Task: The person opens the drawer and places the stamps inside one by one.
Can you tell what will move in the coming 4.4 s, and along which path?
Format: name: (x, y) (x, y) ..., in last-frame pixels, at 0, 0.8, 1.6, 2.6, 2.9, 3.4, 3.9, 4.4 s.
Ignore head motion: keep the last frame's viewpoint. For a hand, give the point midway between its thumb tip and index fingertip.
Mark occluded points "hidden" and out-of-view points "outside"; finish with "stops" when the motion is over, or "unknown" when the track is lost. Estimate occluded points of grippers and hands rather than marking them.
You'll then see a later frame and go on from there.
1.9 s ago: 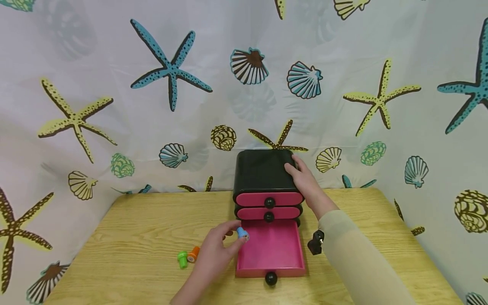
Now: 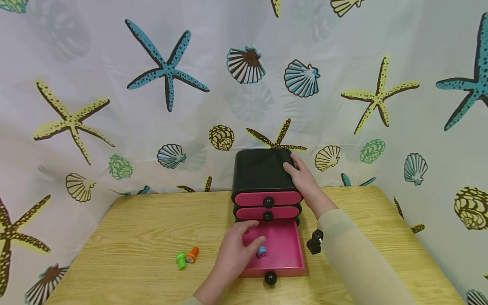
left hand: (248, 223) (227, 222) (197, 229) (182, 232) (181, 232) (180, 234) (179, 236) (181, 239)

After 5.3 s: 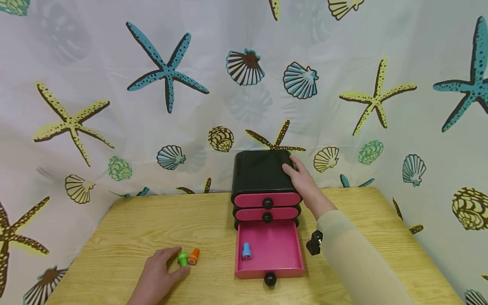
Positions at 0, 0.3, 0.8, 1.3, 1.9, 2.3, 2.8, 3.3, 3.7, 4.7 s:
green stamp: (183, 260) (183, 260) (183, 260) (183, 260) (186, 260) (187, 260) (187, 260) (189, 259) (188, 260) (190, 252)

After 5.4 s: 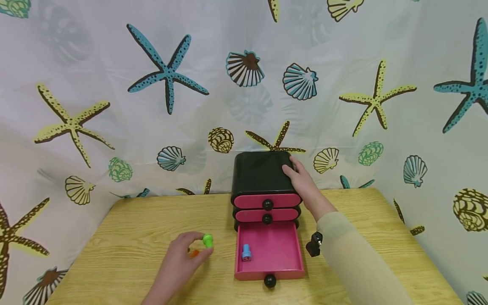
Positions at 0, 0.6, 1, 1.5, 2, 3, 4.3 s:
green stamp: (208, 241) (229, 235) (245, 237) (256, 240) (258, 243) (255, 262) (255, 262)
left hand: (202, 234) (220, 228) (235, 230) (243, 233) (246, 236) (242, 233) (218, 218)

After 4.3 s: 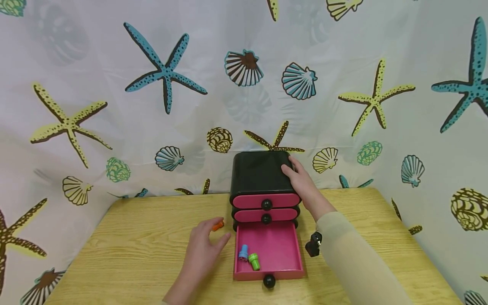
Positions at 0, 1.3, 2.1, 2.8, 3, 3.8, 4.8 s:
orange stamp: (218, 225) (218, 225) (218, 225) (197, 221) (198, 221) (205, 225) (202, 223)
left hand: (217, 219) (198, 214) (192, 213) (191, 214) (192, 214) (194, 219) (194, 219)

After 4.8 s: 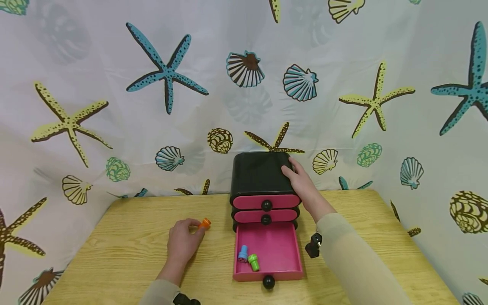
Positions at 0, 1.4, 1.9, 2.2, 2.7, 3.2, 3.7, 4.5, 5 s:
orange stamp: (204, 224) (219, 222) (229, 226) (239, 229) (250, 237) (257, 242) (259, 243) (281, 268) (281, 268)
left hand: (194, 219) (209, 217) (218, 221) (226, 223) (236, 232) (242, 236) (245, 238) (245, 235) (244, 233)

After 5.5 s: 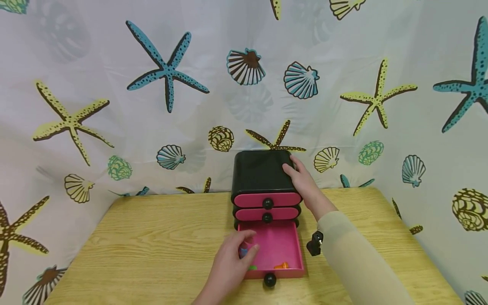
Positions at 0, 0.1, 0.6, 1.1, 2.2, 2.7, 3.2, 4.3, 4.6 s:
left hand: (245, 232) (245, 234) (249, 244) (255, 260) (257, 279) (259, 277) (256, 271) (256, 261) (257, 257)

